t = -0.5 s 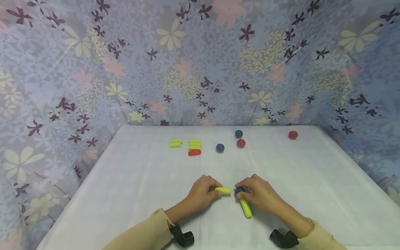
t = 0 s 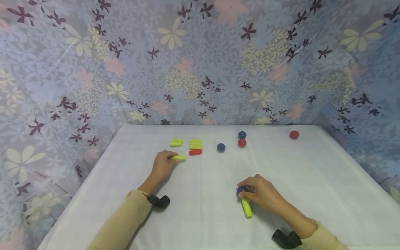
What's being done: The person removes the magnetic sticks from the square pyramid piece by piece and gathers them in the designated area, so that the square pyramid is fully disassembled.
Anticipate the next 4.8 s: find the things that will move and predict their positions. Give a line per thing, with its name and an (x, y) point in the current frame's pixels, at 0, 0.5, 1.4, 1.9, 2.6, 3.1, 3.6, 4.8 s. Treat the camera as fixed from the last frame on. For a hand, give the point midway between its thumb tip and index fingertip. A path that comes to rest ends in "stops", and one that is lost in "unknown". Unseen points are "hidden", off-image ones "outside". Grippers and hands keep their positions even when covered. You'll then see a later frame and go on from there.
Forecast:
yellow-green magnetic stick: (179, 158) (176, 148) stops
yellow-green magnetic stick: (246, 208) (246, 208) (232, 195) (232, 193) (232, 193) (233, 194) (185, 165) (176, 151)
left hand: (184, 158) (181, 147) (181, 147) (182, 147) (236, 191) (235, 192) (191, 165) (192, 168)

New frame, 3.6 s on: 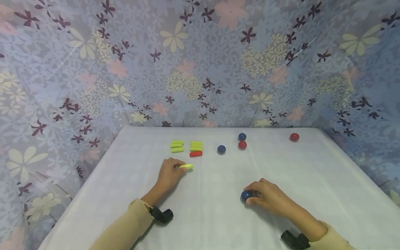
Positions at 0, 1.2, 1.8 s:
yellow-green magnetic stick: (186, 167) (177, 152) (177, 152)
left hand: (192, 166) (192, 170) (210, 214)

